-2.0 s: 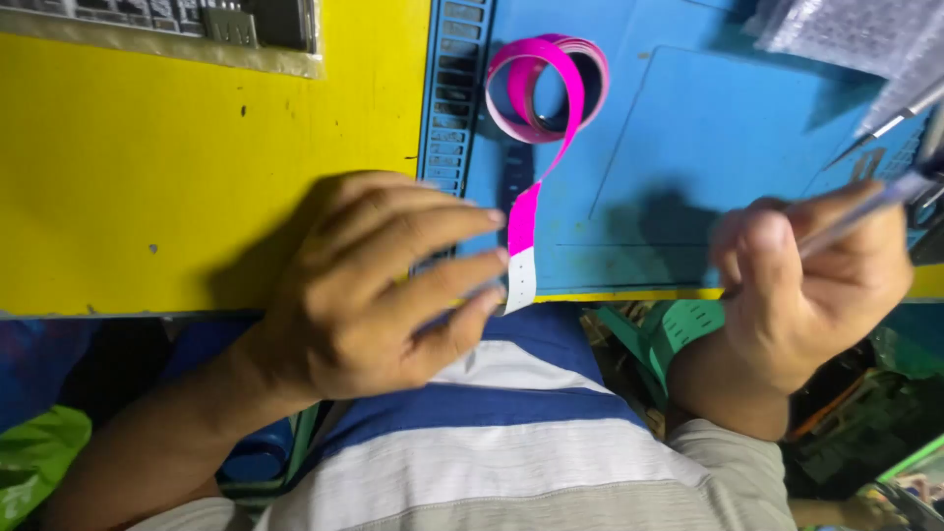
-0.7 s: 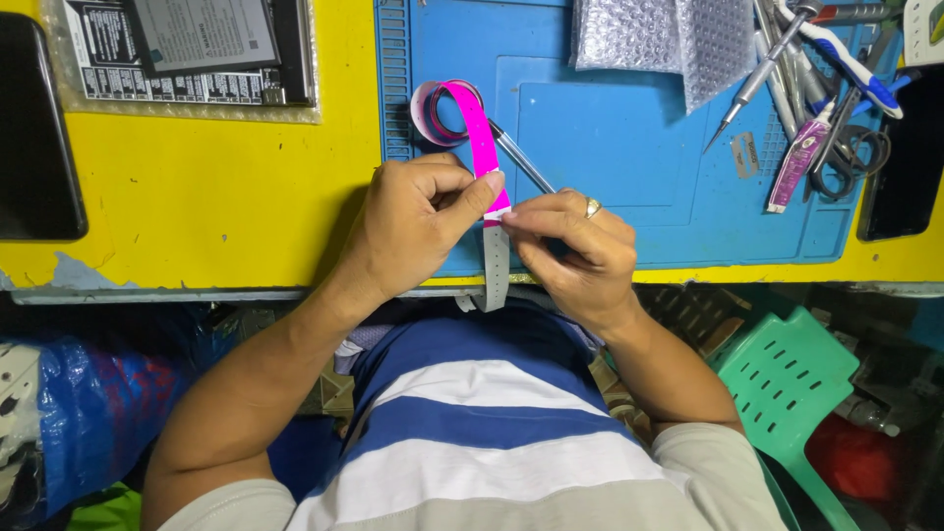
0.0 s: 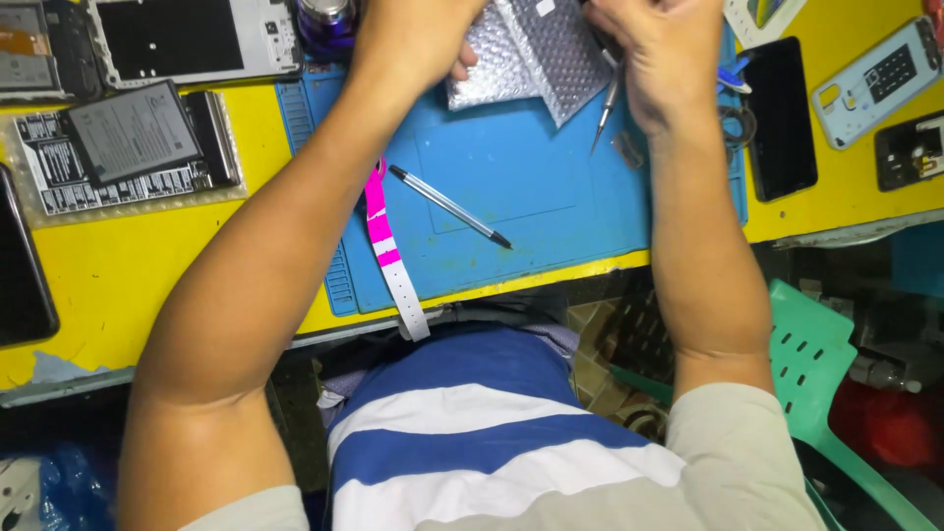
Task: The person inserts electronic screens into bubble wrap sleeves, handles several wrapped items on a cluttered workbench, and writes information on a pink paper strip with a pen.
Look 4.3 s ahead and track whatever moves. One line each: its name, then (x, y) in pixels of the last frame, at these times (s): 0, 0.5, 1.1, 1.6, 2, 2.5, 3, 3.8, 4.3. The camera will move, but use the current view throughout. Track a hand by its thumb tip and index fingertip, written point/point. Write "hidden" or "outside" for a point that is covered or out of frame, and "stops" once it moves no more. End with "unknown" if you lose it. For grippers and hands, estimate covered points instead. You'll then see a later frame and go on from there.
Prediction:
bubble wrap sleeve: (558, 52) (569, 70) (588, 100) (498, 89) (509, 76) (542, 92) (539, 93) (538, 93) (542, 84)
small pink sticker: hidden hidden (678, 65) (587, 64) (692, 75) (656, 130) (578, 62) stops

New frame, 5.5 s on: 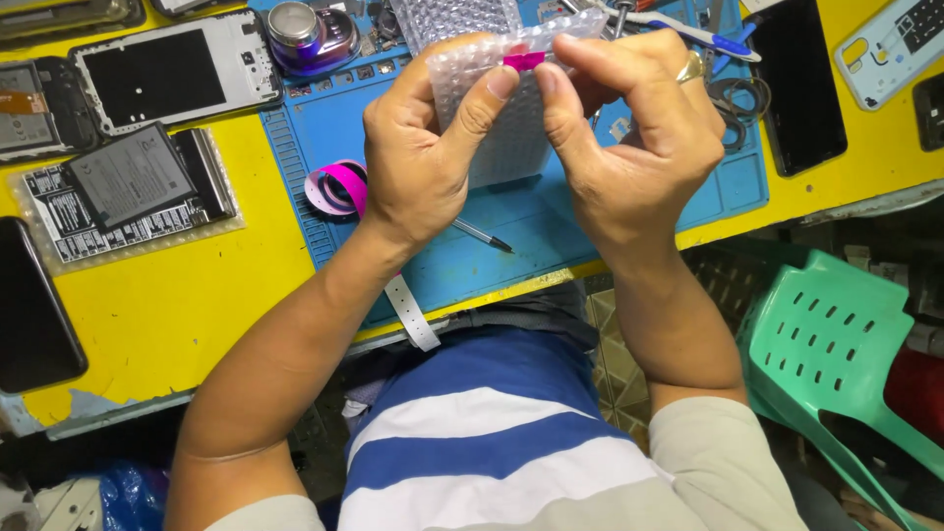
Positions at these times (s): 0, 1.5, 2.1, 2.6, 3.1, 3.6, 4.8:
bubble wrap sleeve: (506, 103) (497, 109) (496, 112) (516, 118) (512, 117) (553, 123) (581, 170)
bubble wrap sleeve: (454, 19) hidden hidden hidden hidden hidden (461, 78)
small pink sticker: (524, 60) (519, 64) (519, 61) (527, 65) (509, 45) (548, 42) hidden
left hand: (501, 82)/(501, 50) (504, 81)/(502, 51) (505, 81)/(507, 51) (507, 85)/(510, 51) (485, 69)/(503, 43) (522, 68)/(509, 40) (391, 83)/(358, 117)
right hand: (546, 63)/(561, 45) (537, 54)/(545, 64) (536, 52)/(546, 67) (581, 47)/(635, 34) (545, 134)/(583, 79) (581, 134)/(610, 94) (494, 39)/(546, 50)

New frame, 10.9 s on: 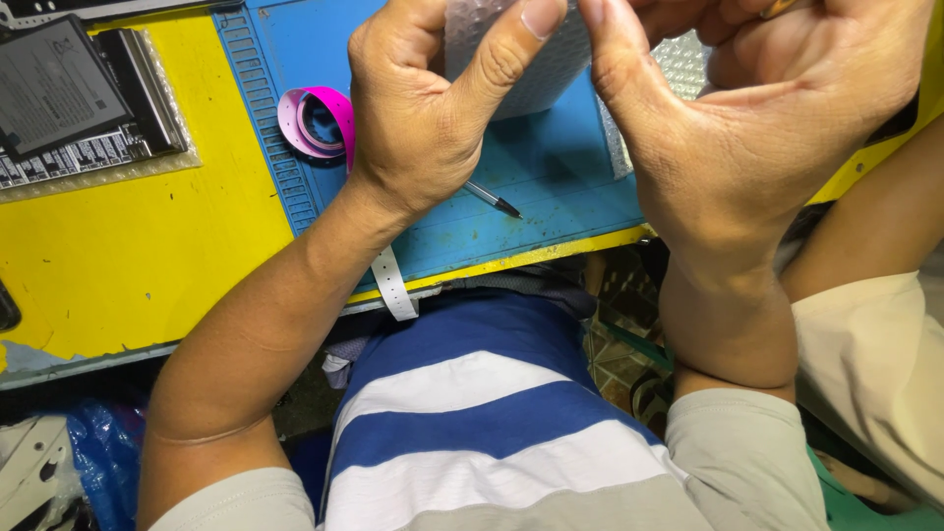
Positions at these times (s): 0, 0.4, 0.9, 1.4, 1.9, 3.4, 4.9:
bubble wrap sleeve: (524, 56) (514, 43) (503, 36) (543, 65) (535, 63) (519, 106) (358, 273)
phone screen with orange flex cable: hidden hidden hidden hidden hidden (519, 111) (650, 114)
small pink sticker: hidden outside outside outside outside (569, 85) hidden
left hand: (542, 16)/(523, 29) (546, 24)/(533, 6) (554, 39)/outside (538, 13)/outside outside (544, 219)/(476, 10) (342, 256)/(440, 268)
right hand: outside outside outside outside (612, 14)/outside (553, 209)/(591, 147) (762, 88)/(774, 91)

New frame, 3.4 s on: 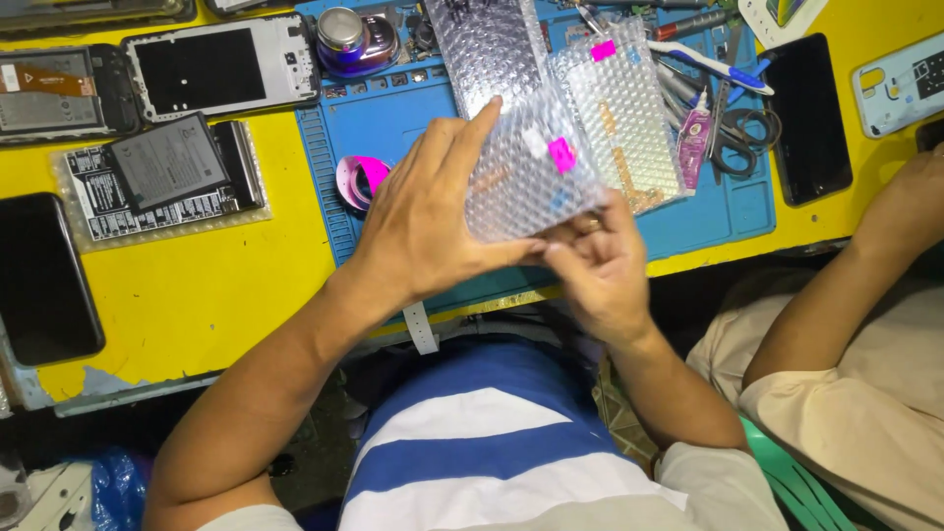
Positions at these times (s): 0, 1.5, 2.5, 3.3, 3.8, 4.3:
bubble wrap sleeve: (524, 170) (402, 290) (391, 265) (446, 283) (485, 275) (503, 296)
phone screen with orange flex cable: (524, 173) (628, 174) (595, 162) (537, 228) (517, 259) (506, 293)
left hand: (547, 254)/(492, 104) (394, 271)/(463, 293) (368, 225)/(461, 257) (433, 220)/(512, 279) (476, 213)/(550, 273) (497, 240)/(564, 295)
right hand: (553, 250)/(581, 200) (705, 154)/(714, 156) (667, 135)/(672, 122) (619, 178)/(617, 169) (602, 205)/(592, 213) (604, 250)/(593, 272)

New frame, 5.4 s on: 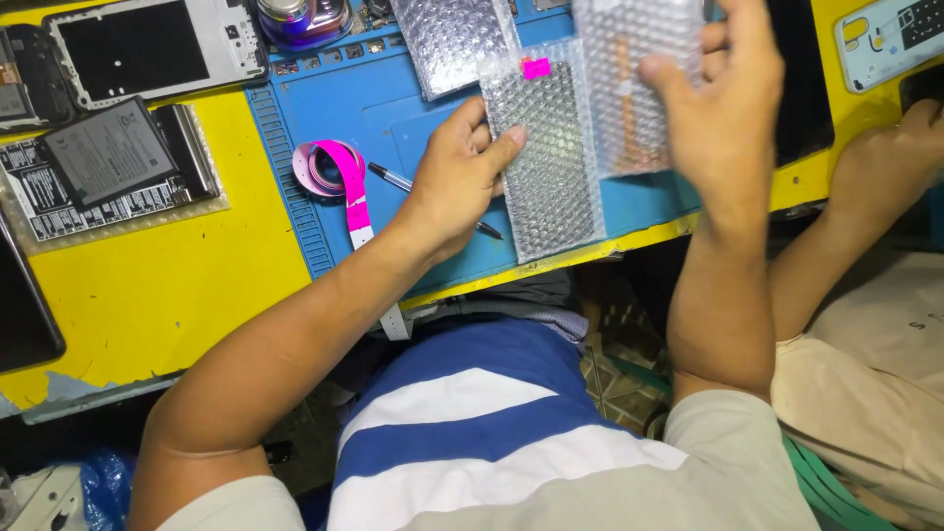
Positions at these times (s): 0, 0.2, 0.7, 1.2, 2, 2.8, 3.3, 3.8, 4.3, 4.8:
bubble wrap sleeve: (637, 74) (704, 64) (574, 112) (513, 178) (417, 209) (414, 286) (439, 279) (453, 280) (523, 248) (558, 141)
bubble wrap sleeve: (546, 150) (545, 143) (543, 121) (541, 98) stops
phone screen with orange flex cable: (637, 77) (701, 68) (570, 115) (516, 178) (594, 170) (548, 196) (478, 259) (467, 276) (529, 247) (559, 143)
phone screen with orange flex cable: (546, 155) (545, 146) (543, 125) (541, 102) (541, 102) (541, 102) (541, 102) (541, 102) (541, 102) hidden
small pink sticker: hidden hidden (615, 80) (555, 186) (470, 214) hidden hidden hidden (544, 149) (549, 62)
left hand: (521, 131)/(516, 100) (530, 126)/(529, 95) (575, 207)/(494, 44) (496, 240)/(504, 113) (410, 274)/(405, 143) (391, 245)/(488, 265) (434, 223)/(519, 260) (446, 226)/(525, 258) (500, 210)/(531, 178) (522, 155)/(499, 78)
right hand: (652, 64)/outside (738, 31)/(782, 2) (589, 172)/(612, 126) (607, 187)/(598, 160) (682, 166)/(674, 136) (641, 165)/(633, 146) (574, 200)/(573, 220) (563, 218)/(555, 242) (638, 220)/(597, 174) (584, 161)/(604, 124)

